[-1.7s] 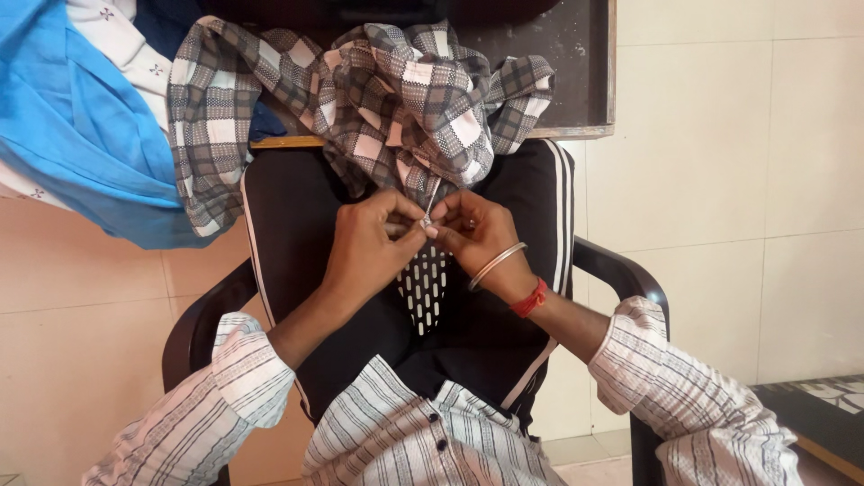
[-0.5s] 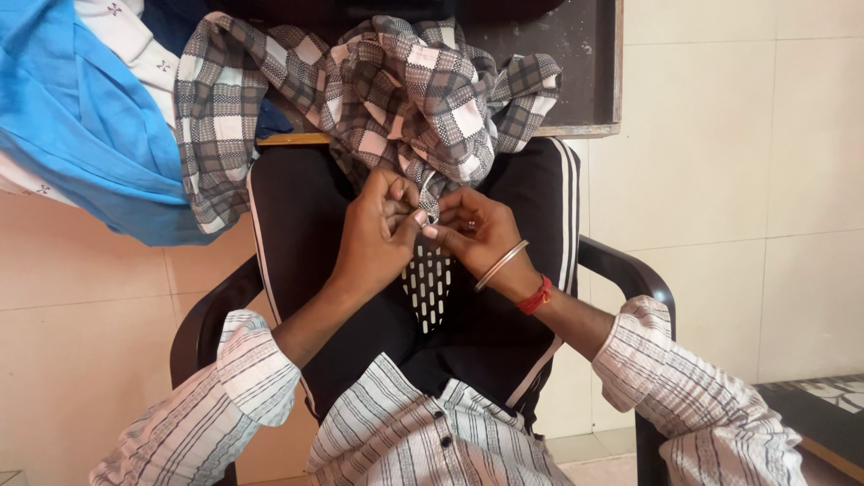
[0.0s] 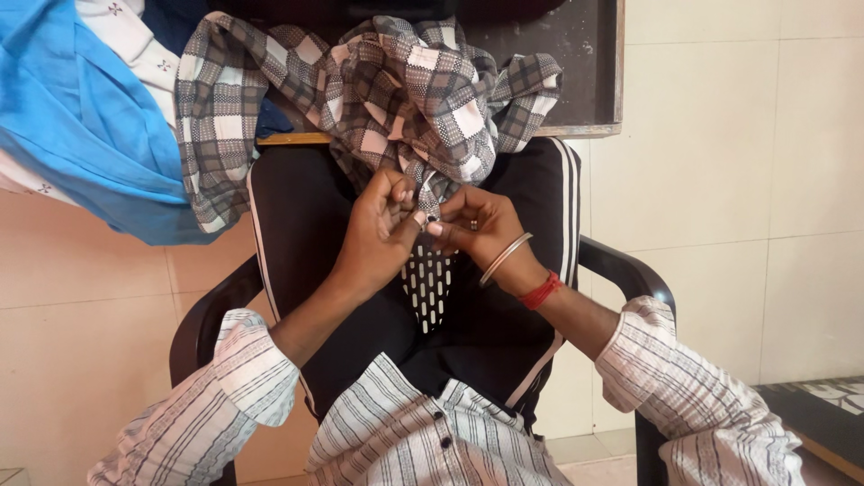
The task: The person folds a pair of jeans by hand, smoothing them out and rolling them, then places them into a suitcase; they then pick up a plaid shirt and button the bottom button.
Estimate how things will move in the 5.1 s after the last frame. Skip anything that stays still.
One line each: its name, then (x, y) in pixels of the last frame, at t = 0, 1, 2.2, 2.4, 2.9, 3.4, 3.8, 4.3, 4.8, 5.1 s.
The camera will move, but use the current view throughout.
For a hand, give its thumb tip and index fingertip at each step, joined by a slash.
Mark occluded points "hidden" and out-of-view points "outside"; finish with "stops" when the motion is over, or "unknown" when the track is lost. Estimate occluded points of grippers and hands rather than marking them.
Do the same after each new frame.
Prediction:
grey and white plaid shirt: (405, 105) (406, 102) (406, 114) (415, 111) (422, 123) (416, 117) (415, 114) (417, 107) (420, 115) (416, 133)
left hand: (425, 219)/(407, 201) (426, 216)/(405, 210) (437, 216)/(433, 190) (447, 262)/(451, 231) (457, 243)/(428, 183) (397, 185)/(387, 171) (399, 177)/(392, 167) (406, 183)/(390, 153) (422, 193)/(406, 180) (406, 222)/(407, 243)
right hand: (431, 226)/(439, 220) (442, 206)/(439, 192) (450, 201)/(451, 190) (483, 174)/(477, 152) (465, 209)/(455, 174) (463, 197)/(466, 180) (447, 205)/(466, 163) (478, 174)/(474, 153) (468, 189)/(462, 171) (459, 201)/(462, 198)

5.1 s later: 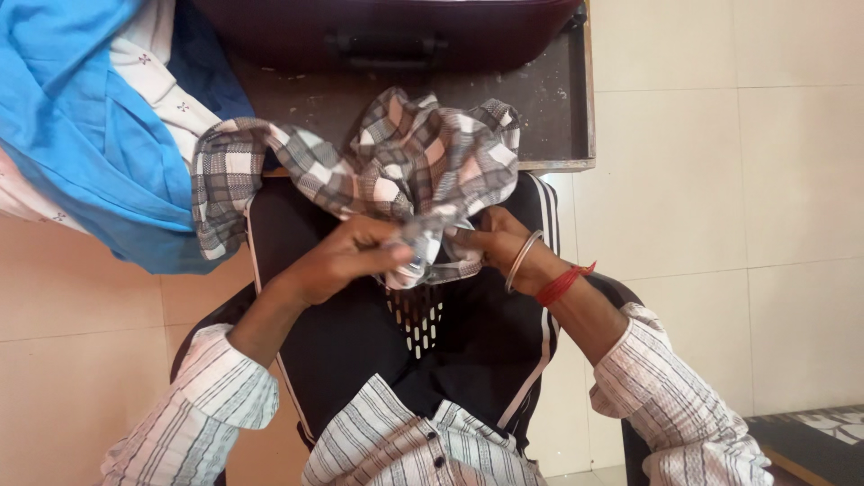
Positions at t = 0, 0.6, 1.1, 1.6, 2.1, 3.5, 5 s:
grey and white plaid shirt: (412, 169) (398, 150) stops
left hand: (403, 247)/(403, 267) (387, 211)/(373, 174) (399, 214)/(377, 175) (405, 237)/(388, 186) (418, 237)/(390, 178) (411, 221)/(403, 213) (423, 237)/(417, 218)
right hand: (452, 231)/(454, 228) (474, 200)/(478, 160) (448, 225)/(451, 183) (435, 236)/(433, 201) (439, 230)/(441, 198) (440, 235)/(444, 191) (434, 236)/(445, 199)

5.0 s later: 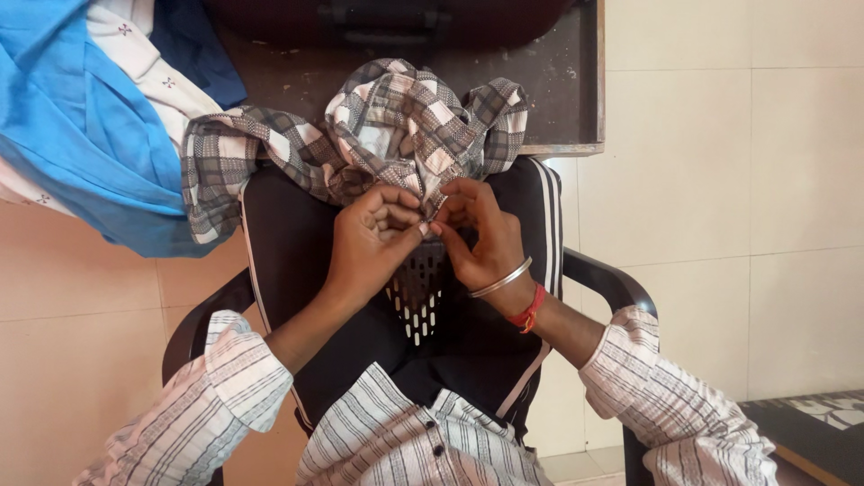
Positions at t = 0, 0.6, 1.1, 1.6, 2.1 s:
left hand: (423, 224)/(417, 203) (421, 223)/(409, 208) (433, 250)/(427, 237) (409, 187)/(368, 178) (403, 192)/(367, 166)
right hand: (435, 223)/(448, 185) (436, 224)/(451, 198) (461, 193)/(469, 175) (447, 205)/(451, 190) (457, 191)/(466, 182)

